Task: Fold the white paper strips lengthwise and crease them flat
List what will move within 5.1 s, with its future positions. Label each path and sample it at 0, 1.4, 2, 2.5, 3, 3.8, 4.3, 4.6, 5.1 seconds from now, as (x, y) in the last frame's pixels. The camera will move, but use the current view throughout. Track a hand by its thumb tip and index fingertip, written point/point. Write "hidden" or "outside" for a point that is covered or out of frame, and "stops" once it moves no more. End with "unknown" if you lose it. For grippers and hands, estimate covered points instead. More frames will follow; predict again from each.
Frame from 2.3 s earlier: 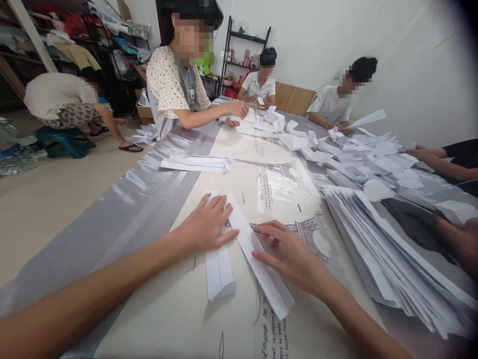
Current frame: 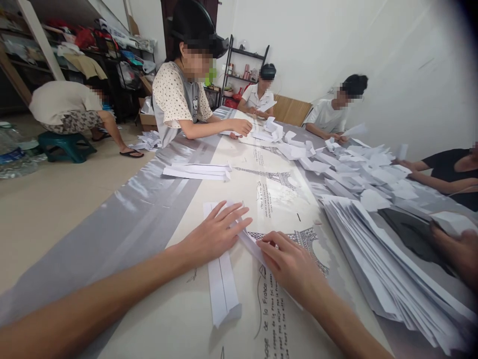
white paper strip: (255, 249) (251, 258) (247, 256) (248, 258) (247, 257) (248, 256) (248, 258) (250, 259) (246, 253)
folded white paper strip with end flap: (220, 267) (220, 267) (220, 267) (220, 267) (220, 267) (220, 267) (220, 267) (220, 267) (222, 256)
left hand: (235, 233)/(248, 224) (224, 226)/(224, 232) (219, 228)/(221, 233) (237, 249)/(228, 243) (223, 227)/(228, 234) (223, 227)/(220, 226) (232, 233)/(215, 235) (243, 244)/(237, 245) (246, 249)/(241, 248)
right hand: (269, 248)/(258, 253) (258, 266)/(251, 266) (258, 264)/(253, 269) (253, 264)/(242, 256) (252, 262)/(234, 249) (248, 260)/(236, 253) (249, 260)/(239, 256) (260, 265)/(258, 261) (274, 275)/(282, 284)

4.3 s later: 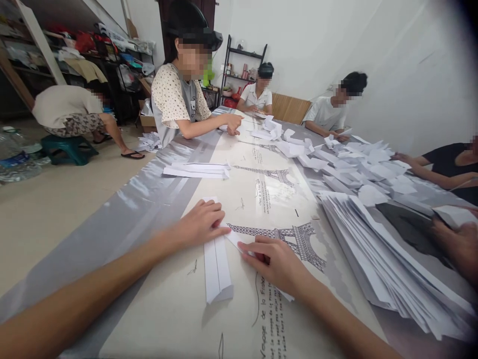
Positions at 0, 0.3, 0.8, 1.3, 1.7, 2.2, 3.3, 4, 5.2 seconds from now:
white paper strip: (246, 251) (248, 252) (245, 247) (243, 245) (242, 244) (241, 242) (246, 247) (243, 245) (243, 275)
folded white paper strip with end flap: (217, 253) (217, 253) (215, 249) (216, 250) (218, 249) (217, 249) (218, 249) (212, 251) (210, 240)
left hand: (231, 229)/(214, 230) (242, 238)/(236, 239) (245, 243)/(240, 243) (243, 241)/(241, 242) (258, 255)/(246, 249) (258, 253)/(250, 254) (262, 255)/(249, 253) (242, 242)/(238, 245) (218, 223)/(219, 220)
right hand: (248, 254)/(238, 250) (259, 258)/(256, 254) (272, 268)/(280, 276) (273, 267)/(281, 274) (273, 267)/(281, 271) (279, 262)/(289, 273) (297, 307)/(280, 281) (267, 267)/(259, 262) (232, 248)/(221, 230)

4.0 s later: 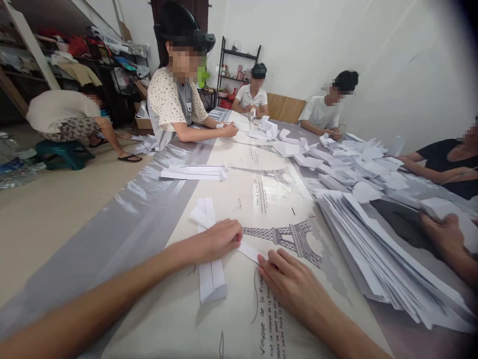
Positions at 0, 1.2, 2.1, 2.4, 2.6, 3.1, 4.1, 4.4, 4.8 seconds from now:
white paper strip: (240, 244) (241, 274) (242, 273) (243, 273) (247, 261) (250, 255) (252, 248) stops
folded white paper strip with end flap: (210, 251) (208, 241) stops
left hand: (240, 241)/(235, 245) (216, 223)/(216, 221) (207, 222)/(213, 224) (207, 223)/(216, 219) (206, 223)/(216, 221) (219, 217)/(220, 217) (220, 206)/(222, 197) (221, 204)/(220, 191) (217, 197)/(220, 191)
right hand: (265, 265)/(257, 260) (230, 248)/(218, 230) (223, 242)/(216, 229) (226, 243)/(218, 240) (233, 242)/(227, 239) (243, 234)/(237, 240) (241, 242)/(233, 232) (241, 233)/(234, 232) (241, 239)/(239, 240)

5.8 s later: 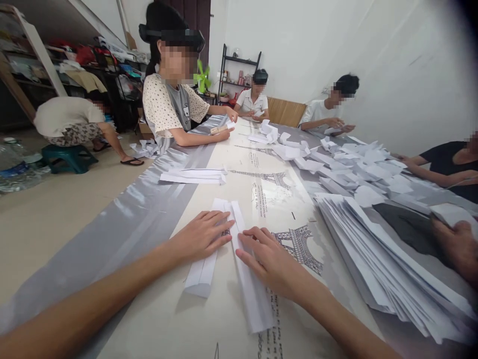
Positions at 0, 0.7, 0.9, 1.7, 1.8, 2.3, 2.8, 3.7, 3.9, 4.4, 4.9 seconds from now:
white paper strip: (248, 267) (228, 266) (229, 266) (232, 263) (231, 263) (224, 248) (225, 247) (225, 243) (224, 242) stops
left hand: (230, 239)/(236, 225) (231, 237)/(234, 217) (233, 238)/(234, 219) (232, 235)/(233, 217) (233, 235)/(233, 217) (224, 228)/(223, 211) stops
right hand: (240, 251)/(237, 244) (237, 239)/(232, 221) (237, 239)/(232, 221) (239, 235)/(234, 217) (238, 235)/(233, 217) (225, 319)/(223, 295) (224, 294)/(219, 295) (223, 287)/(224, 299) (220, 288)/(218, 292) (221, 282)/(221, 290) (220, 279)/(223, 279)

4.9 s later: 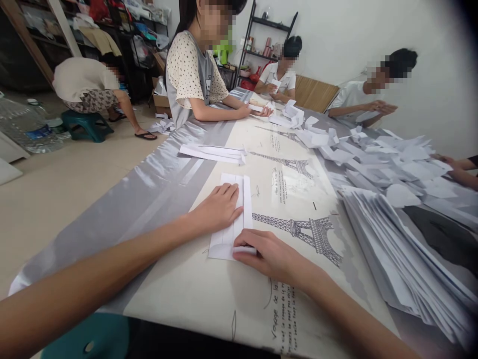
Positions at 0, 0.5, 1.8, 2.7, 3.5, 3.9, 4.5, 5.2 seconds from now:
white paper strip: (243, 216) (243, 216) (245, 210) (259, 195) (260, 198) (261, 197) (259, 179) (260, 172)
left hand: (243, 207)/(240, 192) (243, 207)/(242, 191) (244, 202)/(245, 188) (263, 219)/(268, 220) (252, 221)/(265, 227) (259, 214)/(238, 221) (264, 215)/(252, 224) (268, 222)/(243, 242)
right hand: (238, 253)/(240, 254) (242, 252)/(242, 249) (254, 245)/(243, 250) (276, 222)/(273, 220) (277, 225)/(273, 230) (280, 232)/(269, 233) (270, 215)/(269, 223) (268, 220)/(272, 240)

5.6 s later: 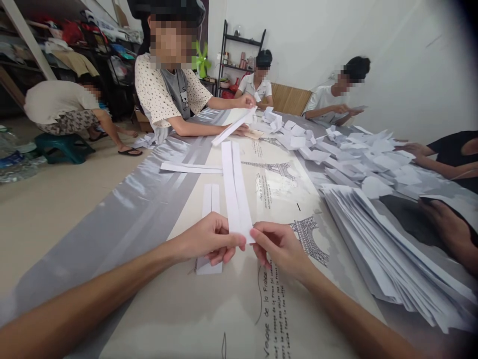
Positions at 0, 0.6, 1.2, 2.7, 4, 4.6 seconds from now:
white paper strip: (235, 193) (238, 189) (245, 181) (213, 189) (190, 166) (191, 165)
wide white paper sheet: hidden hidden hidden hidden (361, 214) (241, 218)
left hand: (249, 244)/(236, 259) (249, 246)/(238, 259) (245, 237)/(232, 253) (213, 191)/(210, 202) (192, 179)/(194, 172) (230, 198)/(225, 205)
right hand: (251, 233)/(255, 252) (247, 239)/(254, 256) (245, 235)/(260, 251) (264, 215)/(261, 229) (359, 190)/(356, 207) (262, 225)/(256, 202)

